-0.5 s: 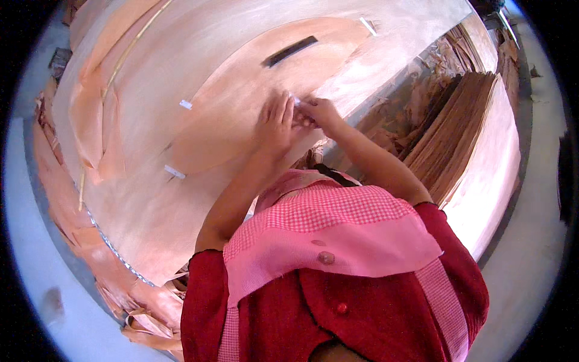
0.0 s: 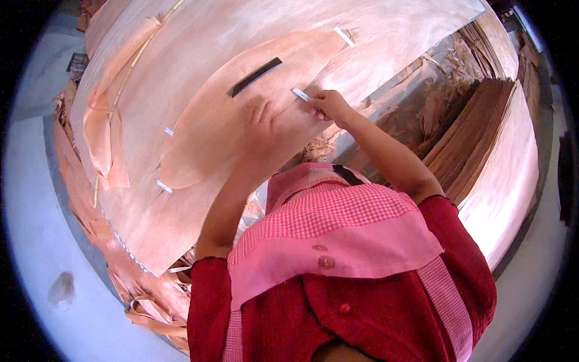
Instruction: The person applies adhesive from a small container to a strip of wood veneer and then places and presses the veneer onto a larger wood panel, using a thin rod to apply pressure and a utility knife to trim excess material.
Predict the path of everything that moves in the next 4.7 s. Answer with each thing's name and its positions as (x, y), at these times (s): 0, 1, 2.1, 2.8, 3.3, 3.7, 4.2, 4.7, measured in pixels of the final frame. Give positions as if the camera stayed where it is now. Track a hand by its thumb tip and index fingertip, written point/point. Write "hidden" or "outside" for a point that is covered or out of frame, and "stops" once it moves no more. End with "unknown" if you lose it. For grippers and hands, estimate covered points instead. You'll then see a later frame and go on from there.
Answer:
black utility knife: (255, 77) (255, 77) (212, 183) (166, 252) (140, 243) (108, 209) (109, 182) (115, 192)
long veneer offcut strip: (109, 81) (109, 81) (112, 87) (95, 210) (132, 321) hidden hidden hidden
large patched veneer sheet: (235, 41) (235, 41) (235, 41) (235, 41) (235, 41) (235, 41) (235, 41) (99, 106)
left hand: (278, 122)/(269, 104) (233, 62)/(230, 55) (102, 167)/(100, 167) (104, 289)/(104, 290) (114, 306)/(112, 303) (116, 246)/(112, 240) (82, 151)/(79, 143) (78, 108)/(78, 106)
right hand: (311, 105)/(310, 110) (278, 52)/(280, 42) (217, 185)/(221, 168) (174, 249)/(173, 243) (150, 240)/(148, 235) (116, 209)/(115, 197) (115, 184)/(119, 176) (119, 190)/(123, 189)

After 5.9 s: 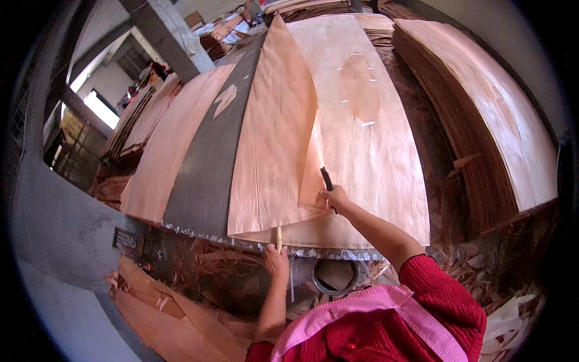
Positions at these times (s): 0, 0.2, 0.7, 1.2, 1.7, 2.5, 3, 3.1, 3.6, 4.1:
black utility knife: (328, 186) (318, 197) (320, 199) (485, 200) (550, 197) hidden hidden (560, 179) (559, 187) (555, 195)
thin bamboo rod: (279, 237) (269, 241) (318, 250) (473, 250) (549, 228) hidden hidden hidden hidden (559, 205)
large patched veneer sheet: (321, 122) (320, 125) (329, 125) (367, 138) (446, 122) (488, 103) (497, 126) (496, 127) (498, 137) (500, 138)
left hand: (284, 247)/(273, 247) (272, 254)/(265, 255) (331, 267)/(318, 264) (388, 254)/(398, 262) (440, 214)/(440, 214) (493, 155)/(486, 154) (521, 181)/(515, 181) (519, 189)/(513, 190) (512, 209)/(507, 210) (511, 205)/(506, 206)
right hand: (320, 193)/(325, 196) (313, 207)/(316, 211) (307, 200)/(307, 204) (476, 207)/(471, 202) (546, 203)/(543, 199) (559, 167)/(557, 166) (560, 175)/(560, 171) (557, 182)/(557, 178) (559, 192)/(560, 189) (554, 191)/(553, 189)

